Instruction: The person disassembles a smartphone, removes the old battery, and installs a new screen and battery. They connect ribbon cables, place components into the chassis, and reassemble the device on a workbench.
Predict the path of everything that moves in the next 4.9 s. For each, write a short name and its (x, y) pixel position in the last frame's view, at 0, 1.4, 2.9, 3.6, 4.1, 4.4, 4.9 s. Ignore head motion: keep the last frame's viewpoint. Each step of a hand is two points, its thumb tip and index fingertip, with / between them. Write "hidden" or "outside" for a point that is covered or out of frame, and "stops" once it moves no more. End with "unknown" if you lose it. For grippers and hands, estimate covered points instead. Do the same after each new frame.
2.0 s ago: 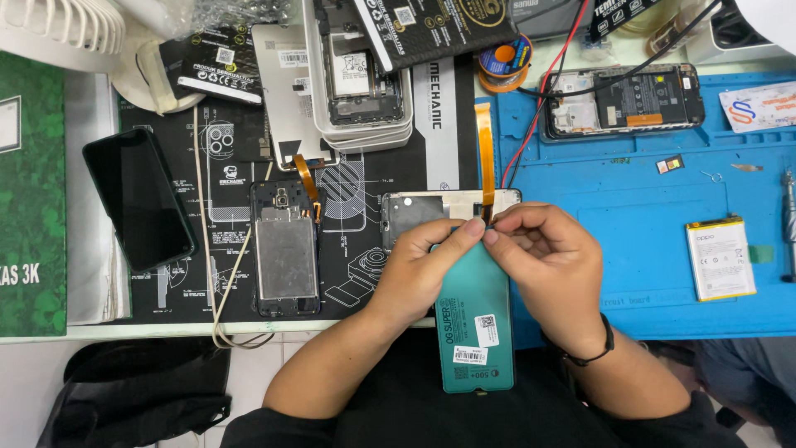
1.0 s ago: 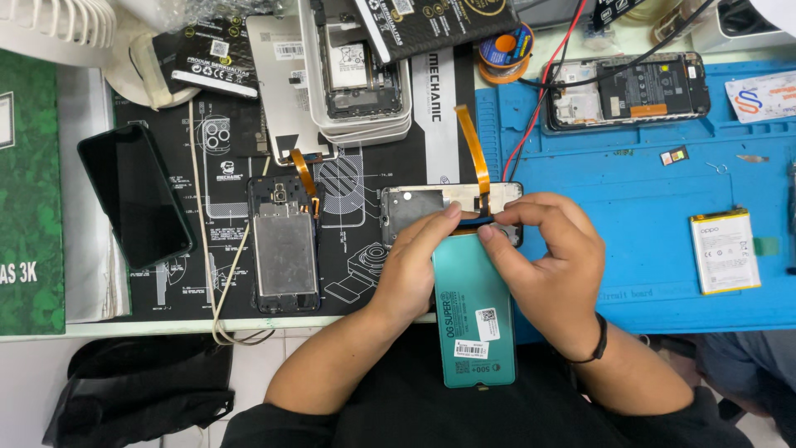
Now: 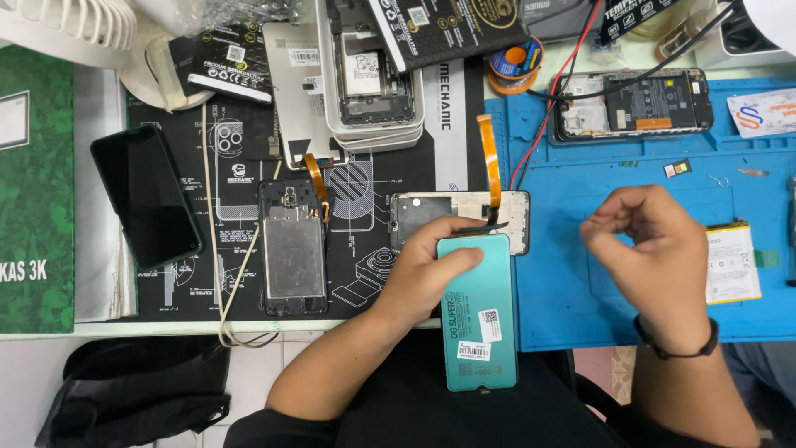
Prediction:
replacement screen with teal backing and orange ribbon cable: (478, 311) (483, 231) (480, 239) (481, 240) (483, 241) (483, 240) (479, 245)
left hand: (476, 249)/(490, 227) (473, 226)/(500, 218) (463, 238)/(494, 222) (465, 242)/(500, 231) (470, 253)/(504, 242) (469, 248)/(509, 230) (462, 225)/(482, 219)
right hand: (581, 227)/(594, 213) (630, 156)/(559, 135) (522, 195)/(565, 146) (519, 202)/(558, 153) (524, 205)/(553, 155) (518, 202)/(519, 181) (502, 203)/(512, 206)

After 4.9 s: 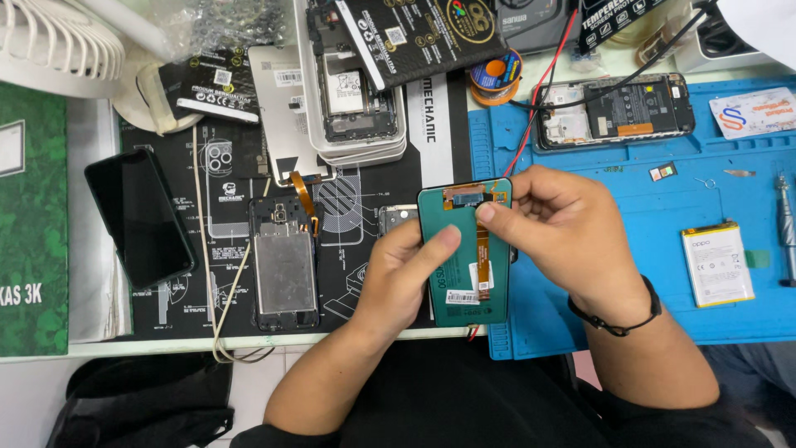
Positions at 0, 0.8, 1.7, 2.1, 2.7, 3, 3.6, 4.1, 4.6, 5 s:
replacement screen with teal backing and orange ribbon cable: (466, 253) (462, 275) (487, 252) (500, 216) (530, 303) (597, 224) (585, 230) (570, 240) (481, 254) (379, 341)
phone chassis with silver midframe and green circuit board: (400, 217) (400, 217) (400, 217) (400, 217) (400, 217) (400, 217) (448, 248) (425, 248) (393, 270) (305, 379)
left hand: (448, 233)/(469, 227) (448, 223)/(478, 220) (479, 267)/(480, 249) (443, 258)/(440, 224) (459, 285)/(457, 222) (403, 286)/(382, 186) (423, 305)/(391, 208) (432, 312)/(367, 189) (382, 326)/(321, 225) (331, 373)/(291, 336)
right hand: (487, 211)/(498, 213) (490, 223)/(499, 240) (511, 200)/(508, 196) (586, 173)/(585, 177) (606, 341)/(514, 285) (597, 299)/(553, 216) (606, 291)/(540, 223) (581, 315)/(522, 229) (516, 332)/(498, 216) (425, 388)/(375, 304)

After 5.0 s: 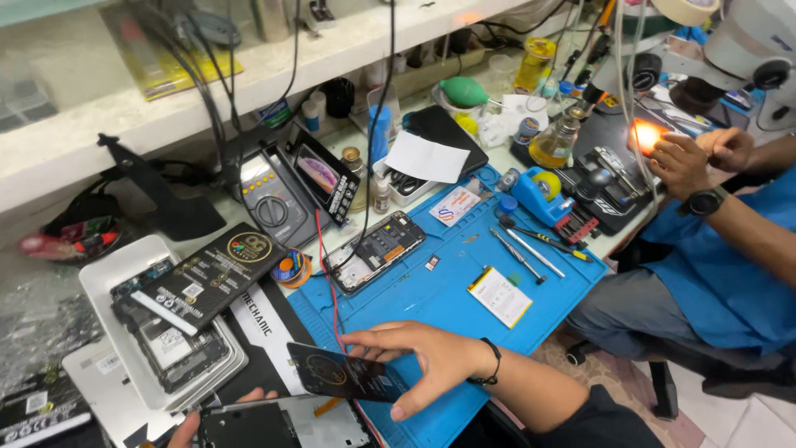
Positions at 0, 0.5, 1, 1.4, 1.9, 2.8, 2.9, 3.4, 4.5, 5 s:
replacement screen with teal backing and orange ribbon cable: (351, 375) (312, 427) (472, 269) (445, 266) (412, 266) (398, 292) (398, 292) (397, 294) (396, 297) (391, 292)
phone chassis with silver midframe and green circuit board: (284, 426) (311, 377) (360, 290) (372, 289) (367, 289) (382, 328) (382, 329) (380, 331) (394, 323) (397, 324)
left hand: (312, 415)/(268, 382) (287, 383)/(232, 353) (358, 341)/(315, 224) (370, 336)/(336, 217) (380, 331)/(344, 218) (391, 346)/(365, 232) (392, 347)/(365, 232) (394, 351)/(368, 231) (393, 334)/(369, 236) (384, 327)/(359, 233)
right hand: (401, 416)/(344, 338) outside/(312, 387) (503, 344)/(489, 231) (488, 333)/(464, 222) (455, 336)/(423, 246) (444, 357)/(410, 282) (444, 357)/(409, 282) (441, 360)/(405, 287) (444, 364)/(403, 291) (440, 364)/(396, 288)

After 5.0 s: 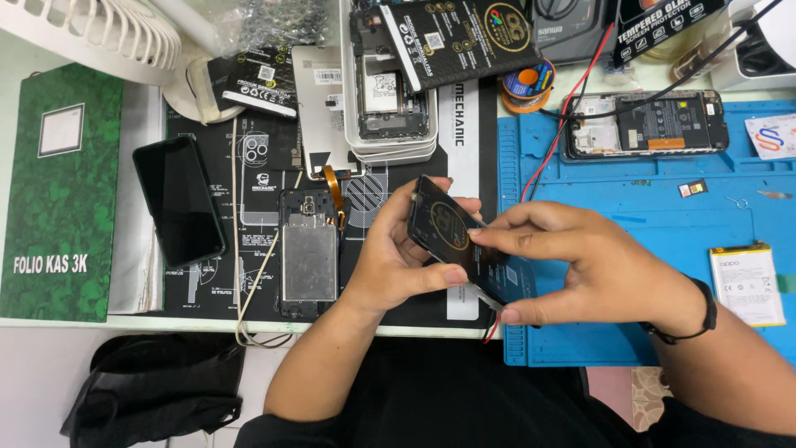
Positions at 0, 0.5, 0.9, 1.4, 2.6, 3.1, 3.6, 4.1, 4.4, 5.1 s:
replacement screen with teal backing and orange ribbon cable: (470, 244) (456, 228) (438, 213) (445, 212) hidden hidden hidden hidden hidden hidden
phone chassis with silver midframe and green circuit board: (470, 276) (454, 251) (435, 232) (441, 230) (454, 191) (456, 200) (490, 209) stops
left hand: (459, 276)/(445, 182) (424, 237)/(413, 170) (399, 211)/(393, 161) (404, 204)/(397, 157) (473, 240)/(437, 153) (442, 234)/(469, 167) (465, 254)/(478, 182) (466, 262)/(472, 186) (464, 265)/(472, 189) (458, 261)/(472, 191)
right hand: (509, 324)/(476, 240) (502, 311)/(487, 232) (521, 261)/(514, 232) (517, 259)/(519, 230) (503, 254)/(499, 235) (497, 258)/(504, 234) (482, 227)/(511, 211) (488, 231)/(500, 213) (484, 231)/(495, 209) (480, 230)/(490, 214)

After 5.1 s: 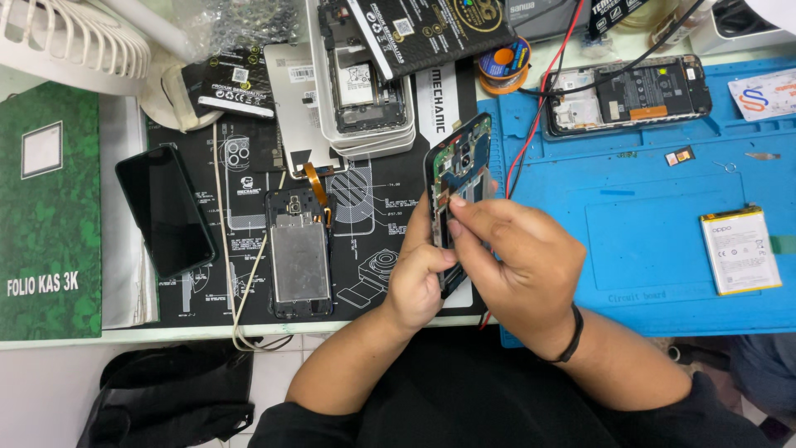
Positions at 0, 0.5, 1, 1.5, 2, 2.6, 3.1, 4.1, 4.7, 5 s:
phone chassis with silver midframe and green circuit board: (460, 195) (465, 198) (482, 221) (488, 238) (487, 234) (490, 234) (459, 211) (485, 214) stops
left hand: (439, 254)/(449, 182) (440, 252)/(453, 183) (444, 255)/(475, 167) (445, 266)/(488, 173) (442, 266)/(491, 186) (446, 267)/(493, 188) (474, 257)/(438, 153) (508, 283)/(456, 166) (510, 283)/(456, 174) (504, 284)/(455, 175)
right hand: (453, 221)/(460, 203) (452, 222)/(456, 202) (516, 201)/(517, 168) (479, 221)/(473, 211) (480, 219)/(470, 208) (483, 217)/(477, 206) (490, 222)/(499, 187) (502, 237)/(507, 195) (506, 235)/(506, 203) (495, 238)/(491, 193)

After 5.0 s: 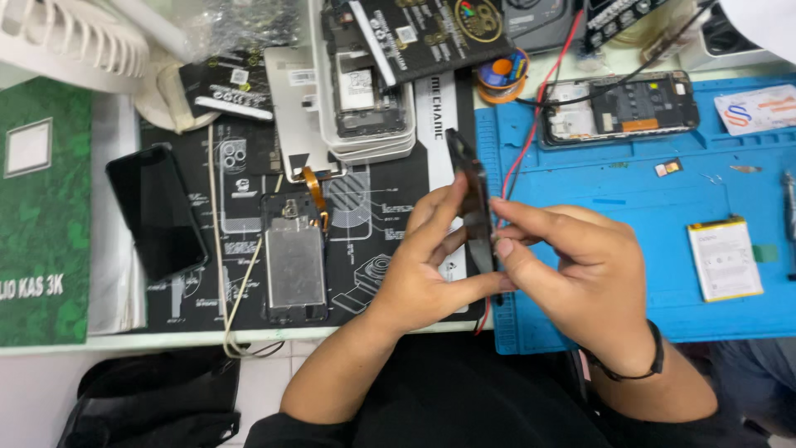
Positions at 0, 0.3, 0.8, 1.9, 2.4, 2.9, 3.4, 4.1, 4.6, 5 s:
phone chassis with silver midframe and green circuit board: (486, 217) (446, 209) (432, 202) (429, 203) (441, 208) (445, 217) (451, 221) (467, 214) (449, 193) (437, 182)
white OPPO battery with yellow edges: (725, 259) (725, 259) (730, 262) (566, 276) (566, 276) (566, 276) (566, 276) (566, 276) (577, 275) (582, 274)
left hand: (503, 288)/(457, 178) (467, 264)/(433, 163) (440, 234)/(432, 167) (376, 209)/(448, 175) (394, 217)/(455, 179) (416, 224)/(452, 180) (418, 227)/(444, 190) (444, 236)/(453, 197) (433, 216)/(445, 182) (427, 210)/(435, 168)
right hand: (496, 241)/(493, 198) (622, 212)/(633, 183) (707, 256)/(743, 252) (492, 286)/(481, 250) (443, 290)/(427, 257) (462, 260)/(497, 153) (440, 235)/(444, 180) (453, 200)/(453, 179) (573, 276)/(627, 228) (596, 270)/(596, 252)

